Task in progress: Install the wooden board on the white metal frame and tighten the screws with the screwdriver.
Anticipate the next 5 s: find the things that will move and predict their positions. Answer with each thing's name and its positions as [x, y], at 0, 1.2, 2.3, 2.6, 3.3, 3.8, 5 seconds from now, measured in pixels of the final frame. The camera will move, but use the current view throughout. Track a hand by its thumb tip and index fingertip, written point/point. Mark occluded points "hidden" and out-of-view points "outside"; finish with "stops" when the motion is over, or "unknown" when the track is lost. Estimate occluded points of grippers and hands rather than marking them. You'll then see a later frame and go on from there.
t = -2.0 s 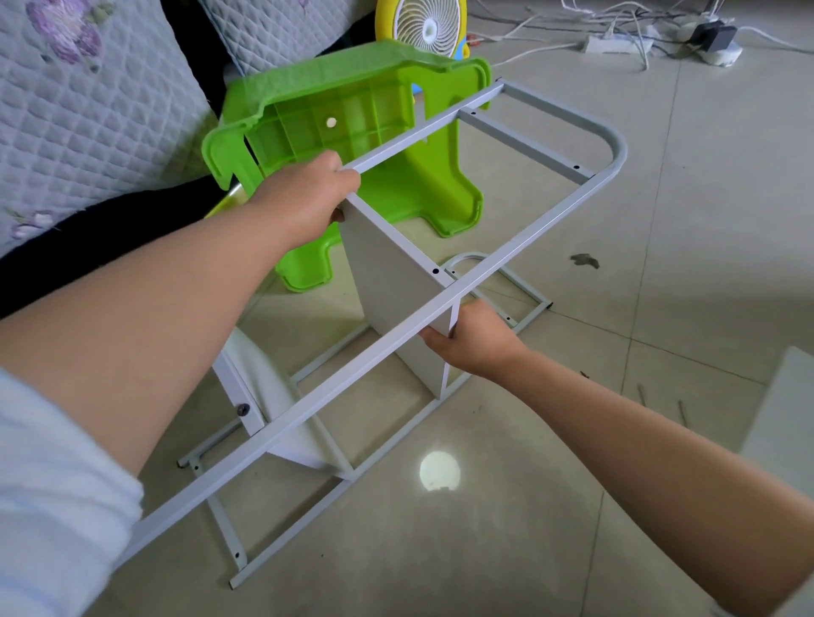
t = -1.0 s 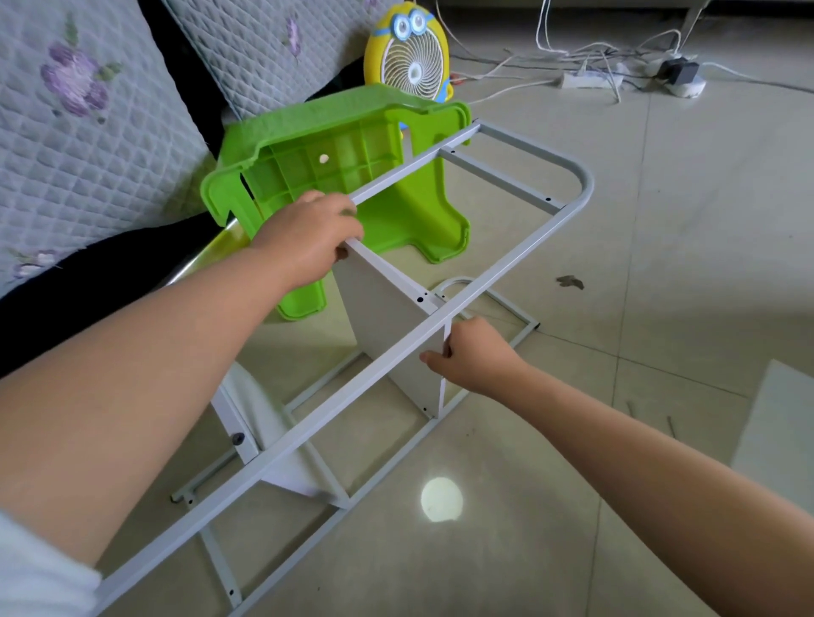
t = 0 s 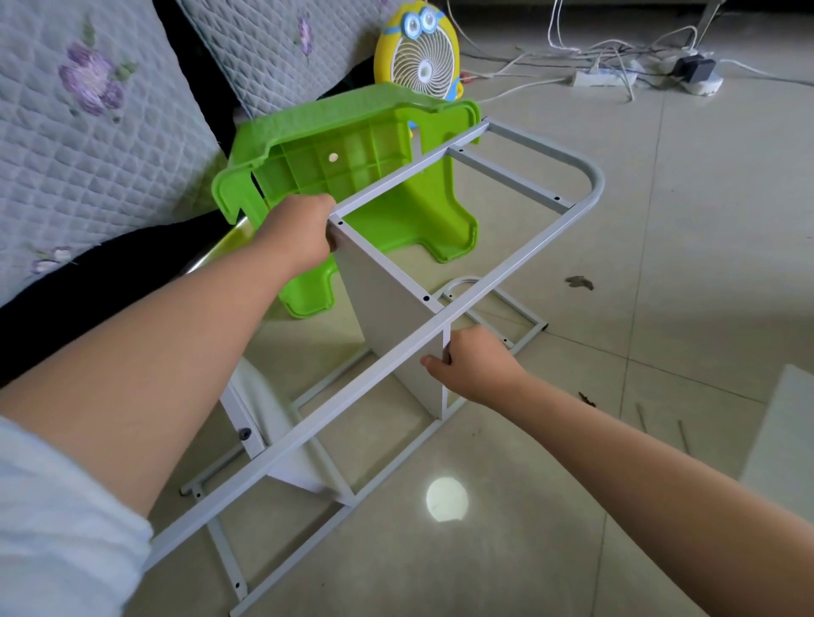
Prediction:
white wooden board: [388, 315] [407, 340] [416, 349] [417, 349] [412, 347] [415, 352] [422, 354]
left hand: [330, 234]/[324, 219] [404, 287]/[416, 282] [425, 304]/[435, 307] [416, 306]/[435, 309] stops
right hand: [427, 353]/[465, 363] [446, 325]/[454, 300] [419, 344]/[438, 332] [432, 325]/[455, 358] [442, 321]/[463, 359] [441, 326]/[469, 361] [423, 341]/[456, 365]

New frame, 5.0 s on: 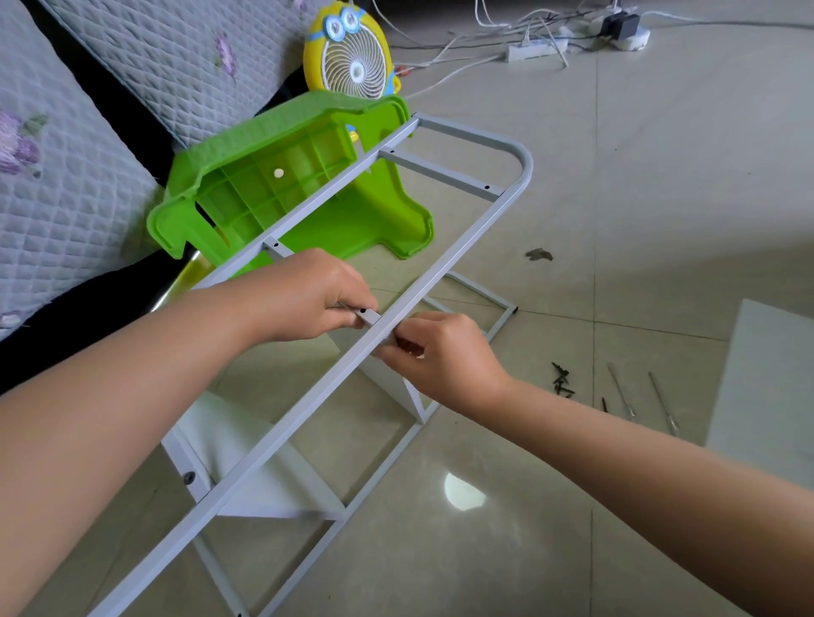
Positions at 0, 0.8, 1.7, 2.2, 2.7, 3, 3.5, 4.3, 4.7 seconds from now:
white wooden board: [375, 356] [372, 359] [366, 348] [365, 349] [361, 351] [364, 352] [362, 349] [356, 348] [353, 342]
white metal frame: [341, 373] [326, 390] [336, 385] [334, 396] [337, 395] [335, 396] [337, 400] [341, 407] [338, 413]
black screw: hidden hidden [536, 344] [385, 218] [382, 268] [373, 289] [368, 299] [365, 306] [362, 307]
left hand: [365, 311]/[385, 308] [348, 309]/[366, 312] [344, 293]/[367, 274] [347, 291]/[365, 282] [347, 292]/[357, 266] [345, 293]/[353, 266] [348, 293]/[353, 267] [347, 289]/[350, 282] [326, 275]/[337, 271]
right hand: [373, 344]/[408, 361] [587, 394]/[586, 396] [536, 348]/[536, 352] [402, 216]/[386, 214] [401, 248]/[382, 265] [381, 282]/[372, 281] [365, 280]/[362, 284] [358, 285]/[369, 294] [355, 291]/[365, 303]

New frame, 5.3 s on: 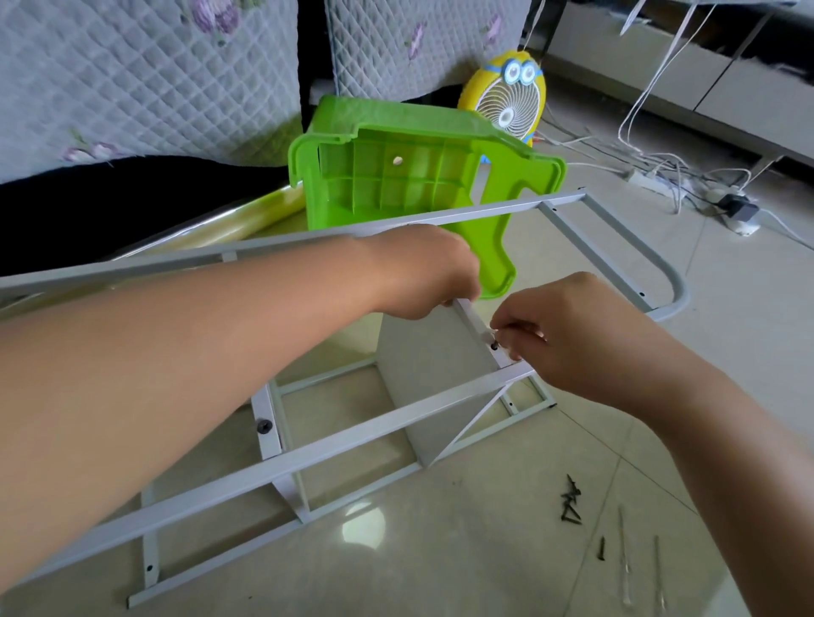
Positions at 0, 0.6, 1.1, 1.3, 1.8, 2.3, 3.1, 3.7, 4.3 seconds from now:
white metal frame: [382, 424] [382, 426] [383, 426] [382, 426] [382, 426] [381, 426] [382, 432] [382, 427] [386, 440]
left hand: [451, 275]/[463, 287] [446, 278]/[442, 291] [445, 277]/[440, 290] [442, 275]/[440, 288] [443, 282]/[439, 289] [450, 273]/[443, 276] [450, 276]/[445, 269] [446, 283]/[467, 285] [446, 264]/[456, 283]
right hand: [495, 313]/[481, 322] [515, 336]/[509, 347] [500, 327]/[482, 334] [499, 316]/[488, 324] [480, 311]/[537, 341] [512, 343]/[506, 356] [512, 332]/[522, 344] [515, 328]/[513, 339] [500, 329]/[516, 341]

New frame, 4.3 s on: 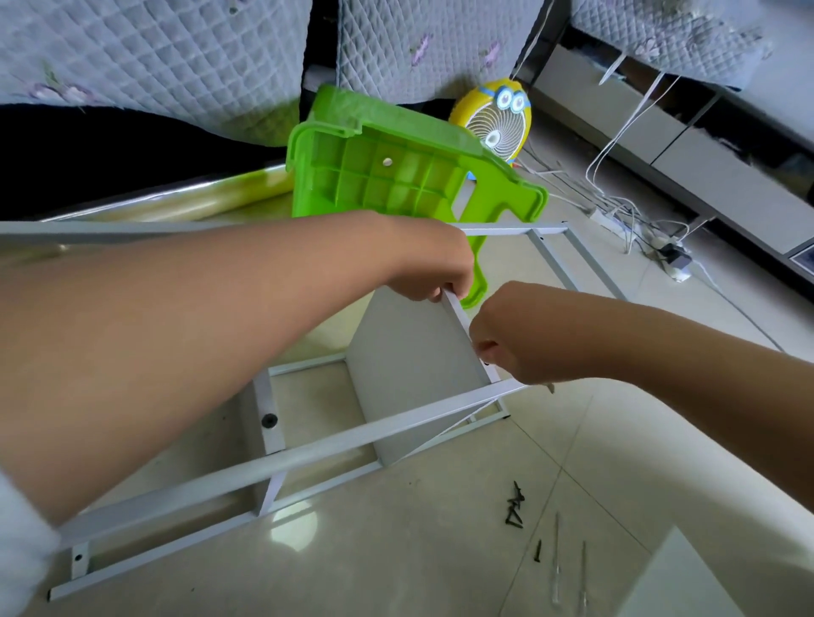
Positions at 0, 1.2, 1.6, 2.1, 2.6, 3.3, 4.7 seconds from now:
white wooden board: [410, 363] [409, 362] [406, 364] [412, 361] [412, 364] [408, 369] [440, 352]
white metal frame: [362, 435] [358, 430] [357, 430] [359, 426] [361, 428] [360, 431] [407, 394]
left hand: [440, 272]/[448, 291] [438, 266]/[436, 277] [435, 266]/[434, 278] [432, 265]/[430, 276] [435, 268]/[436, 275] [435, 276]/[439, 289] [522, 354]/[558, 324]
right hand: [487, 340]/[499, 352] [506, 344]/[484, 361] [482, 345]/[508, 362] [512, 350]/[506, 366] [495, 347]/[495, 361] [492, 366]/[485, 370] [577, 549]/[580, 564]

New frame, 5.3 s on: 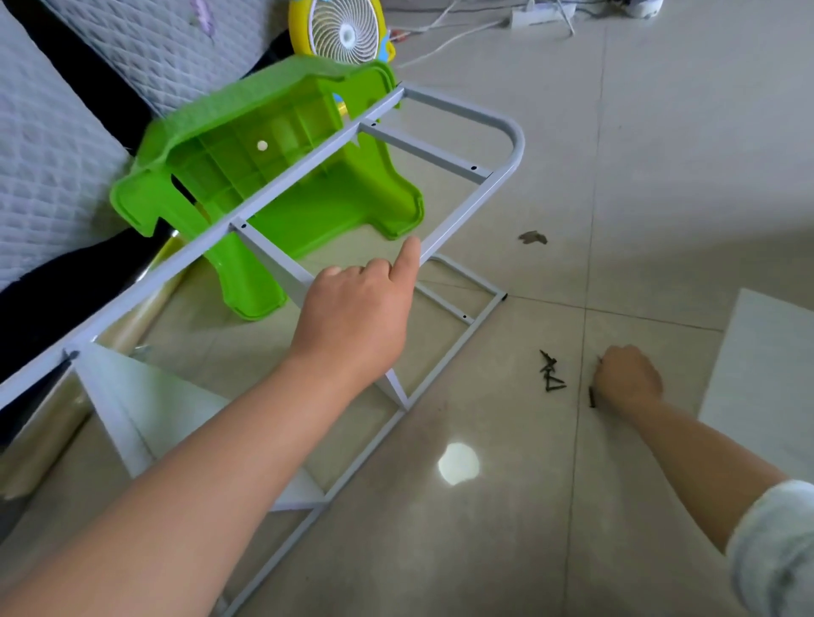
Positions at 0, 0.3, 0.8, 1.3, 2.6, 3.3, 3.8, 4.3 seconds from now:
white wooden board: [318, 312] [310, 315] [337, 344] [326, 346] stops
white metal frame: [318, 369] [307, 379] [313, 368] [297, 387] [300, 399] stops
clear-handled screwdriver: [602, 365] [577, 310] [413, 108] [355, 107] [275, 217] [269, 222] [279, 221] [266, 230]
left hand: [354, 339]/[380, 271] [402, 269]/[424, 204] [351, 252]/[333, 277] [300, 300]/[328, 273] [304, 287]/[322, 276] [306, 285]/[318, 263] [301, 282]/[317, 261] [300, 285]/[317, 270]
right hand: [613, 366]/[612, 368] [582, 315]/[581, 317] [434, 140]/[404, 88] [369, 150]/[356, 118] [262, 154]/[261, 148] [234, 185]/[243, 168] [242, 176]/[253, 162] [212, 189]/[251, 171]

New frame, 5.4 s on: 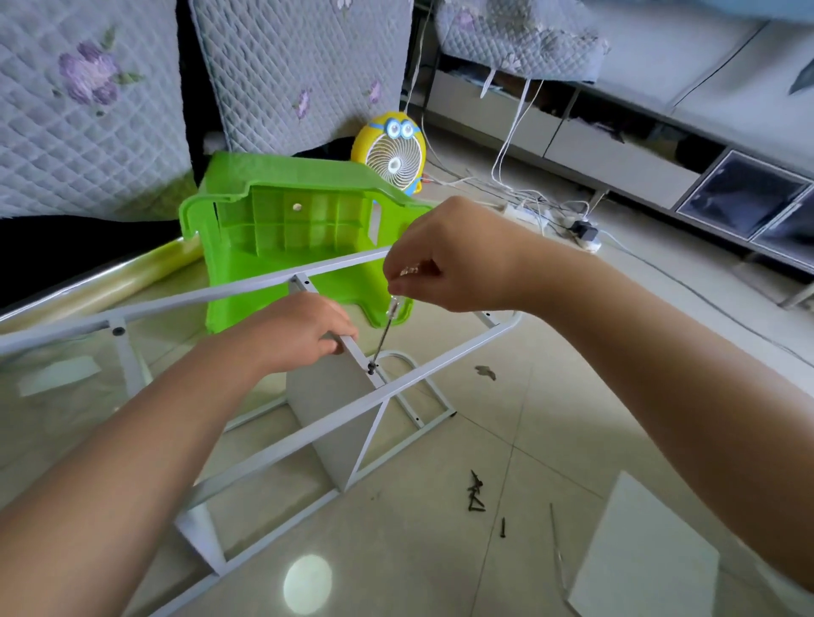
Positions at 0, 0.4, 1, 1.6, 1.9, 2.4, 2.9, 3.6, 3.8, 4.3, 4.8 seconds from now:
clear-handled screwdriver: [393, 309] [407, 324] [389, 318] [386, 316] [380, 319] [389, 320] [395, 313] [395, 317] [397, 315] [388, 321] [391, 332]
left hand: [340, 337]/[362, 324] [339, 341]/[352, 342] [343, 341]/[355, 340] [341, 341]/[349, 343] [343, 343]/[347, 351] [342, 339]/[351, 342] stops
right hand: [383, 283]/[384, 284] [375, 263]/[438, 285] [365, 280]/[410, 281] [362, 285]/[392, 277] [345, 273]/[402, 280] [374, 298]/[379, 285] [385, 278]/[401, 276] [390, 287]/[408, 280] [404, 284]/[401, 281] [372, 293]/[403, 282] [365, 284]/[425, 292]

